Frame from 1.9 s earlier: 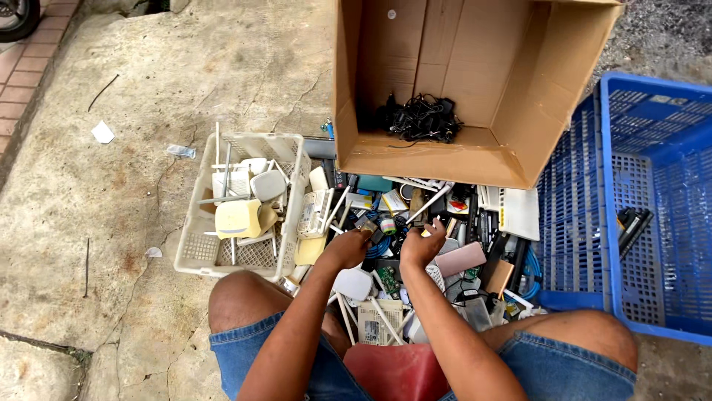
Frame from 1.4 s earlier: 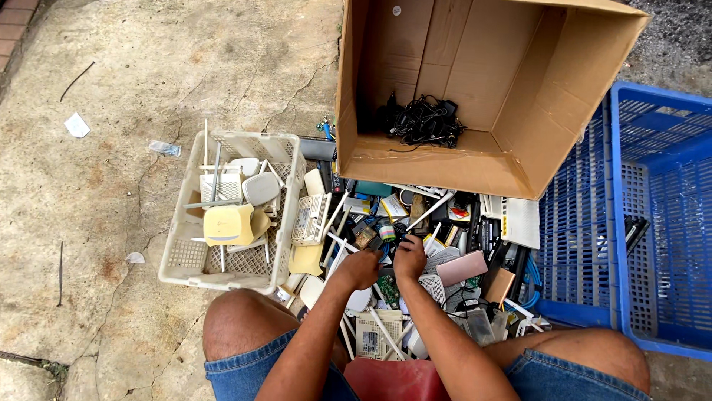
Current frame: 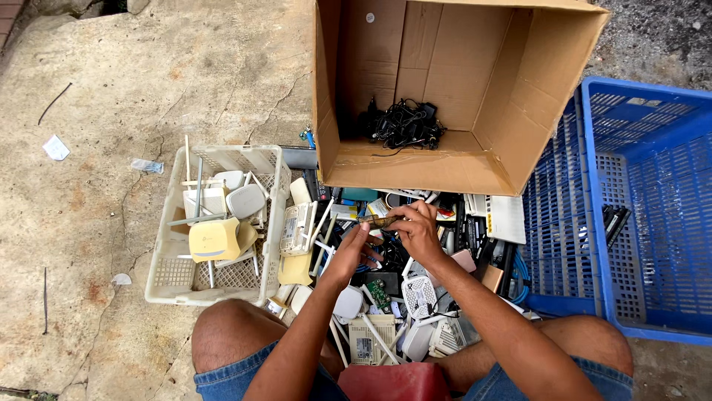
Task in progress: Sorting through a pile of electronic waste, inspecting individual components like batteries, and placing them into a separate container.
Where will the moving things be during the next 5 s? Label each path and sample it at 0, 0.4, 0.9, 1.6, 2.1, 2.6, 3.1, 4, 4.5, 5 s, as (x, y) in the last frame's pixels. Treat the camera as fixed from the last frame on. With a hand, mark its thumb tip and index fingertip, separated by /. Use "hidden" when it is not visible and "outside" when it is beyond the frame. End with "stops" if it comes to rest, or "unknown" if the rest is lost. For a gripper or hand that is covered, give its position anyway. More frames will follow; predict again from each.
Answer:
corroded brown flat battery: (380, 222) (409, 240) (413, 241) (417, 247) (419, 249) (419, 249) (420, 249) (414, 245) (415, 236) (413, 236)
left hand: (374, 227)/(379, 227) (396, 262)/(402, 230) (407, 278)/(415, 237) (411, 289)/(419, 238) (425, 293)/(432, 235) (426, 292)/(432, 233) (426, 293)/(433, 233) (411, 281)/(414, 234) (409, 268)/(407, 232) (407, 270)/(405, 259)
right hand: (397, 224)/(389, 228) (441, 249)/(444, 237) (436, 230)/(436, 209) (437, 231)/(435, 211) (435, 233)/(432, 213) (435, 233)/(432, 214) (435, 232)/(431, 214) (430, 235)/(428, 209) (421, 243)/(420, 221) (421, 243)/(420, 220)

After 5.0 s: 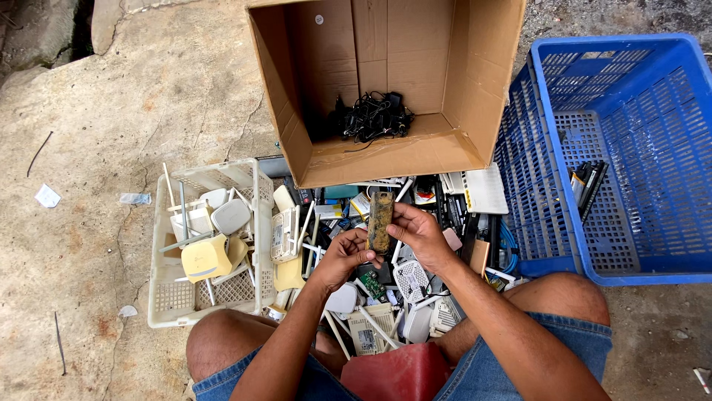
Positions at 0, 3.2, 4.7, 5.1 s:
corroded brown flat battery: (379, 222) (583, 190) hidden hidden
left hand: (376, 254)/(374, 244) (340, 299)/(346, 283) (354, 289)/(352, 273) (355, 285)/(350, 267)
right hand: (384, 226)/(381, 205) (591, 208)/(582, 214) (354, 240)/(348, 227) (352, 230)/(352, 224)

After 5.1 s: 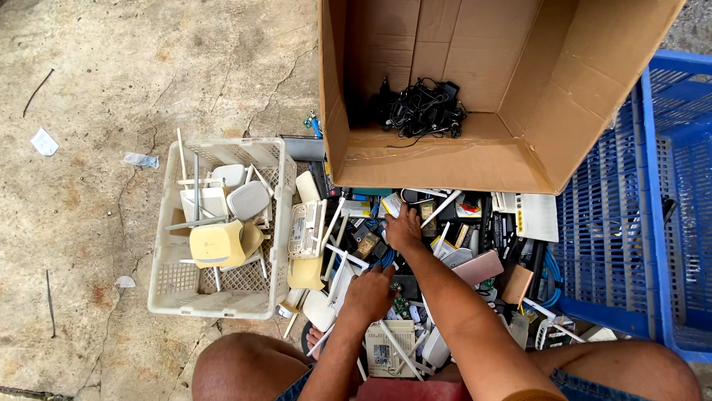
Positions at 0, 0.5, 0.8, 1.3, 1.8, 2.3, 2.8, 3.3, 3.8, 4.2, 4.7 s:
silver pouch battery with yellow edges: (392, 205) (388, 210) (421, 253) (433, 260) (429, 251) (436, 254) (435, 248) (442, 263) (428, 254) (448, 254) (448, 249)
left hand: (397, 292)/(392, 270) (389, 252)/(380, 235) (408, 255)/(415, 245) (429, 287)/(427, 279) (411, 261)/(426, 255) (419, 268)/(426, 231) (432, 279)/(424, 229) (453, 289)/(452, 261) (455, 286)/(453, 261) (444, 277)/(448, 268) (440, 276)/(446, 275)
right hand: (387, 223)/(386, 217) (401, 220)/(400, 200) (445, 273)/(442, 248) (469, 273)/(463, 260) (459, 264)/(458, 251) (477, 280)/(476, 277) (482, 269)/(478, 269) (483, 272)/(486, 255) (463, 286)/(468, 264) (485, 263)/(489, 240) (487, 263)/(486, 239)

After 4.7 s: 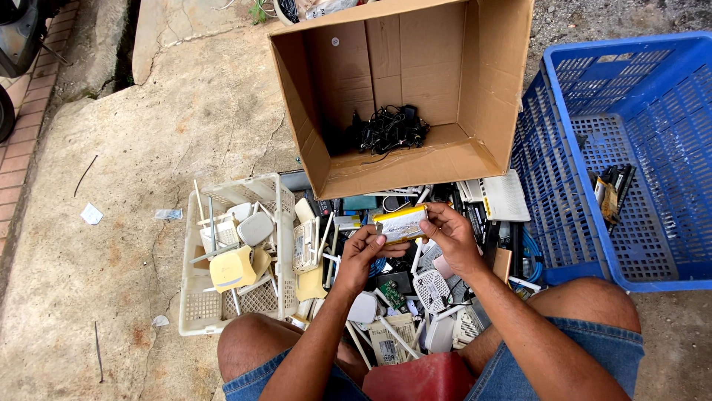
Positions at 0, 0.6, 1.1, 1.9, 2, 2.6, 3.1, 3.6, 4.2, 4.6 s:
silver pouch battery with yellow edges: (402, 225) (402, 226) (405, 227) (401, 227) (402, 227) (403, 229) (400, 228) (389, 236) (400, 234) (404, 239)
left hand: (383, 237)/(389, 237) (384, 238)/(393, 237) (386, 235)/(396, 247) (377, 230)/(387, 247) (375, 230)/(384, 249) (345, 219)/(356, 232) (385, 238)/(390, 222) (370, 228)/(382, 221) (388, 239)/(385, 228) (399, 250)/(398, 237)
right hand: (421, 223)/(420, 207) (424, 222)/(421, 208) (427, 222)/(423, 209) (422, 224)/(420, 211) (422, 225)/(419, 211) (422, 224)/(421, 210) (419, 226)/(418, 212) (406, 240)/(404, 236) (415, 232)/(415, 215) (416, 230)/(418, 210)

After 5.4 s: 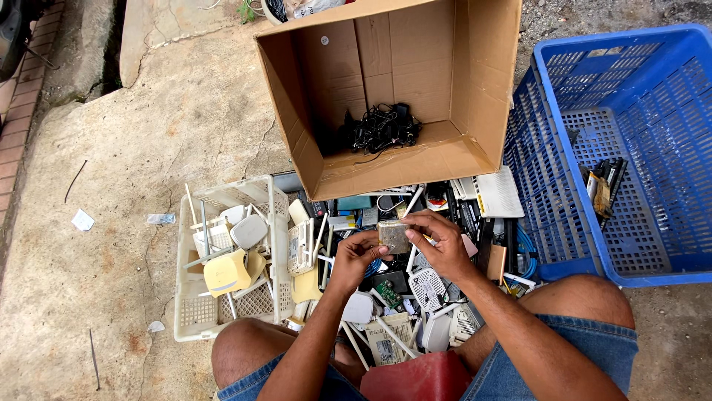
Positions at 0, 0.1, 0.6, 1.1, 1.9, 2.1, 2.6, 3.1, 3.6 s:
silver pouch battery with yellow edges: (394, 236) (394, 236) (384, 234) (373, 236) (392, 231) (392, 231) (389, 232) (388, 235) (395, 221)
left hand: (390, 248)/(389, 234) (390, 249)/(389, 234) (382, 245)/(379, 227) (380, 242)/(369, 215) (372, 235)/(378, 224) (372, 234)/(378, 224) (366, 232)/(373, 222) (363, 231)/(370, 221) (359, 228)/(378, 220)
right hand: (407, 230)/(404, 218) (407, 229)/(402, 220) (401, 240)/(396, 245) (394, 246)/(390, 244) (409, 226)/(411, 212) (409, 226)/(410, 213) (402, 231)/(400, 217) (397, 239)/(395, 225) (402, 234)/(404, 221)

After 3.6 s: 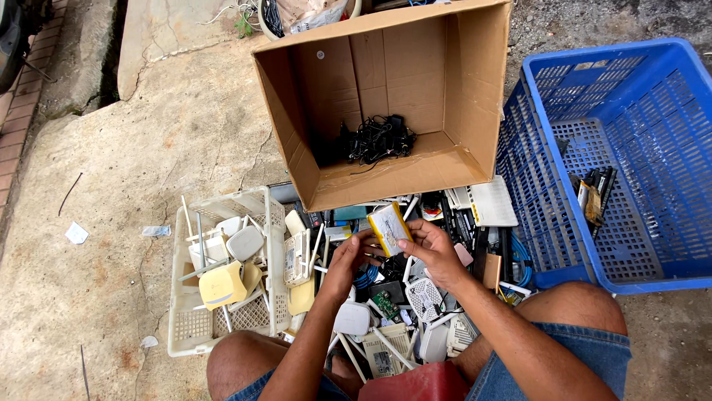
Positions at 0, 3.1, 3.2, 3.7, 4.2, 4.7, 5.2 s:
silver pouch battery with yellow edges: (390, 229) (576, 193) stops
left hand: (355, 237)/(374, 229) (367, 310)/(365, 299) (374, 299)/(370, 290) (318, 286)/(318, 265) (280, 256)/(285, 244) (324, 275)/(320, 262) (342, 284)/(334, 274)
right hand: (398, 242)/(399, 230) (599, 161)/(615, 153) (581, 169)/(600, 156) (399, 237)/(409, 223) (360, 253)/(364, 242) (339, 248)/(340, 236) (335, 248)/(331, 229)

